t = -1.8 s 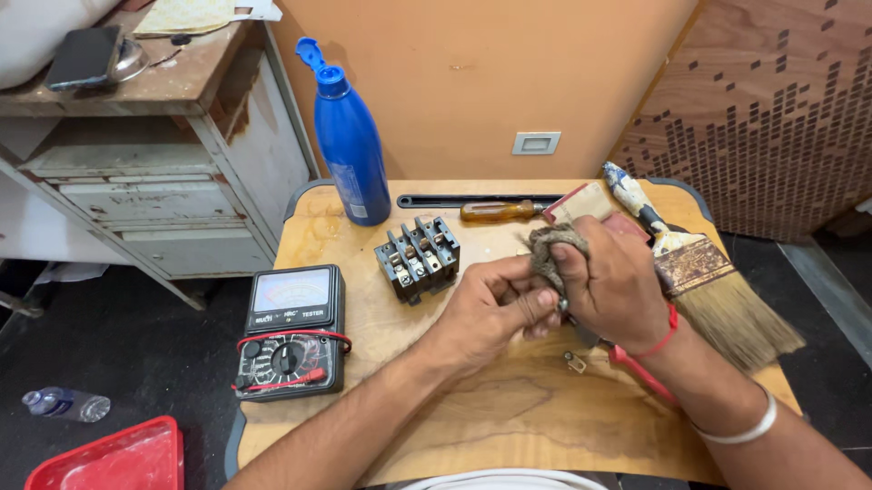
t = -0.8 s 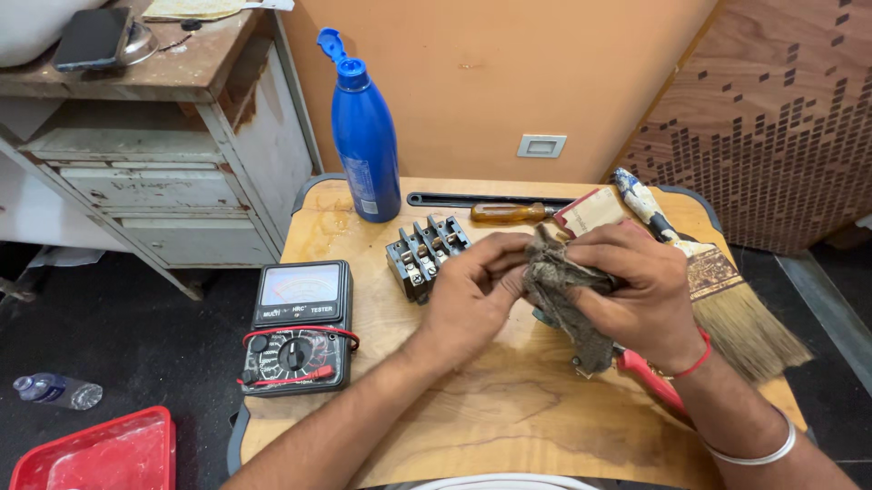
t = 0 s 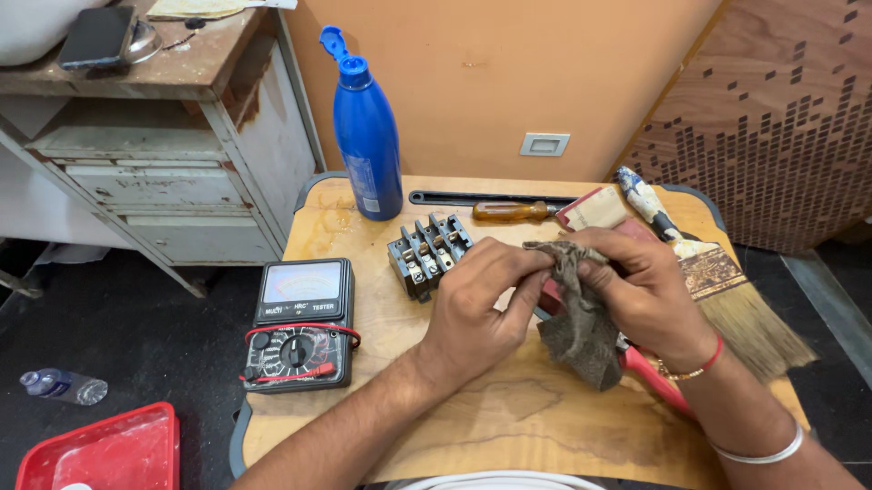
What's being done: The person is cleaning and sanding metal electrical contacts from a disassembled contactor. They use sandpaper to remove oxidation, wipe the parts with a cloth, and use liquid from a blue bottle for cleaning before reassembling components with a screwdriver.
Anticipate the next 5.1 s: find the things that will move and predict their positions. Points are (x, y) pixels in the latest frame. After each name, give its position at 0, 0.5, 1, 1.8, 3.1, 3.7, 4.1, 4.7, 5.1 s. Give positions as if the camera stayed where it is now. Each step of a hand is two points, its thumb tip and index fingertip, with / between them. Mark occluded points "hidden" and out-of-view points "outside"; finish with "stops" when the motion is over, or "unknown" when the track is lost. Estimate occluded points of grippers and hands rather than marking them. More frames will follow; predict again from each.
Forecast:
dirty grey cloth rag: (580, 316) (568, 316) (569, 317) (585, 296) (580, 312) (541, 311) (550, 328) (563, 324) (547, 339)
small metal terminal screw: hidden hidden hidden (531, 260) hidden hidden hidden (548, 277) (541, 267)
left hand: (546, 278)/(547, 261) (543, 279)/(535, 264) (544, 288)/(547, 272) (517, 261)/(524, 260) (556, 308)/(566, 275) (536, 277)/(541, 285) (529, 274)/(529, 289) (535, 281)/(545, 282) (522, 270)/(530, 281)
right hand: (578, 265)/(563, 260) (565, 274)/(562, 261) (574, 286)/(568, 261) (623, 226)/(603, 221) (633, 203)/(635, 235) (553, 249)/(567, 264) (537, 283)/(544, 266) (621, 227)/(579, 245) (544, 281)/(549, 268)

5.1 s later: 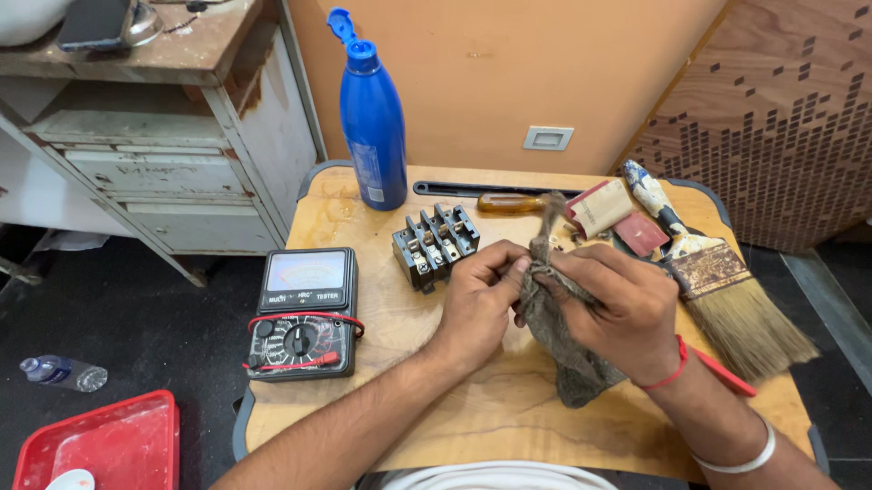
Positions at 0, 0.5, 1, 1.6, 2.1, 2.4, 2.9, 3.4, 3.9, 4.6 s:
dirty grey cloth rag: (563, 327) (565, 326) (712, 290) (660, 340) stops
small metal terminal screw: (549, 258) (541, 246) (533, 234) (552, 250) (526, 279) (472, 253) hidden hidden hidden hidden
left hand: (529, 262)/(538, 273) (536, 265)/(541, 274) (522, 243)/(531, 232) (542, 262)/(544, 242) (515, 284)/(525, 283) (456, 285)/(434, 239) (451, 274)/(425, 211) (453, 272)/(424, 214) (458, 262)/(443, 219) (459, 259)/(452, 237)
right hand: (553, 272)/(558, 259) (556, 282)/(554, 253) (748, 241)/(775, 231) (670, 278)/(662, 245) (532, 285)/(525, 260) (485, 266)/(476, 246) (466, 257)/(457, 252) (471, 260)/(450, 243) (488, 274)/(457, 234) (529, 225)/(509, 201)

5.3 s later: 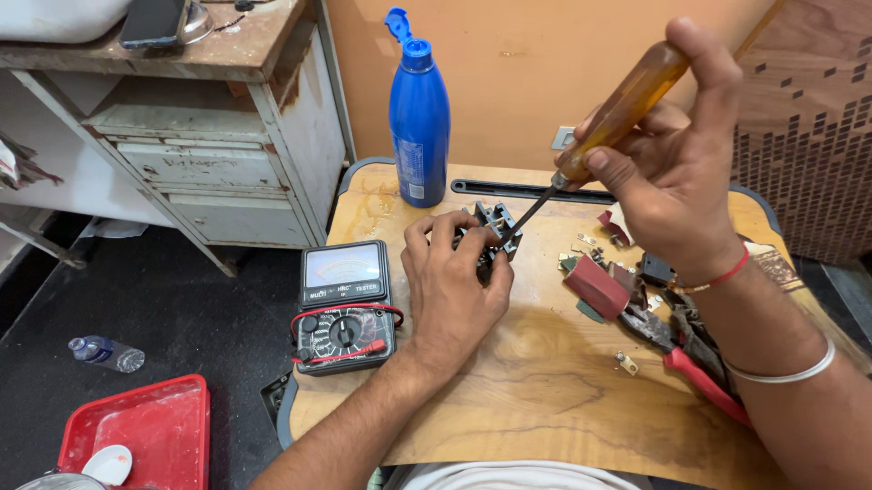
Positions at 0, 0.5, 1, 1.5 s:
amber-handled screwdriver: (599, 136) (558, 155) (541, 171) (538, 126)
right hand: (590, 150)/(677, 46) (530, 180)/(597, 68) (486, 196)/(552, 86) (500, 155)/(501, 105)

